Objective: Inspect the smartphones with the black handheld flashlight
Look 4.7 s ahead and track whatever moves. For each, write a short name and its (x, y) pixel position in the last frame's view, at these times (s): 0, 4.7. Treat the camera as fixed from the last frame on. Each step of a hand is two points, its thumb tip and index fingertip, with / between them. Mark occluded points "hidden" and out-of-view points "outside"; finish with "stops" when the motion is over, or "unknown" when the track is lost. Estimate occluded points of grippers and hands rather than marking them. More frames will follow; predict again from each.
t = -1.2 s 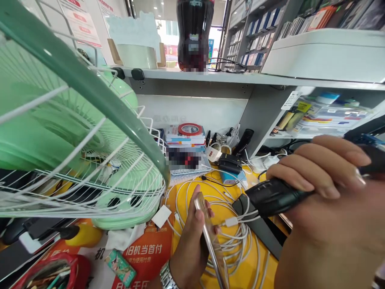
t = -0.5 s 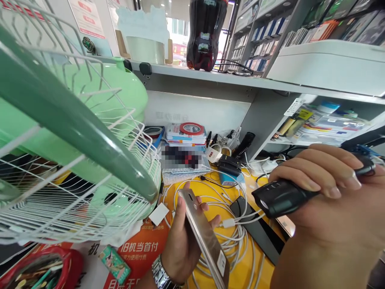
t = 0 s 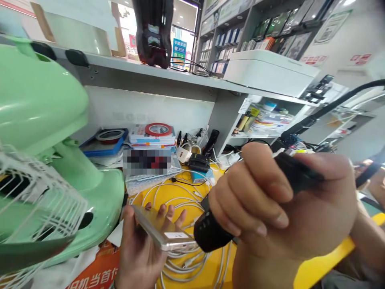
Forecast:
gold smartphone: (161, 230) (155, 245)
black handheld flashlight: (253, 201) (324, 236)
left hand: (136, 211)/(150, 208) (146, 204)/(156, 206)
right hand: (298, 158)/(278, 192) (296, 225)/(295, 220)

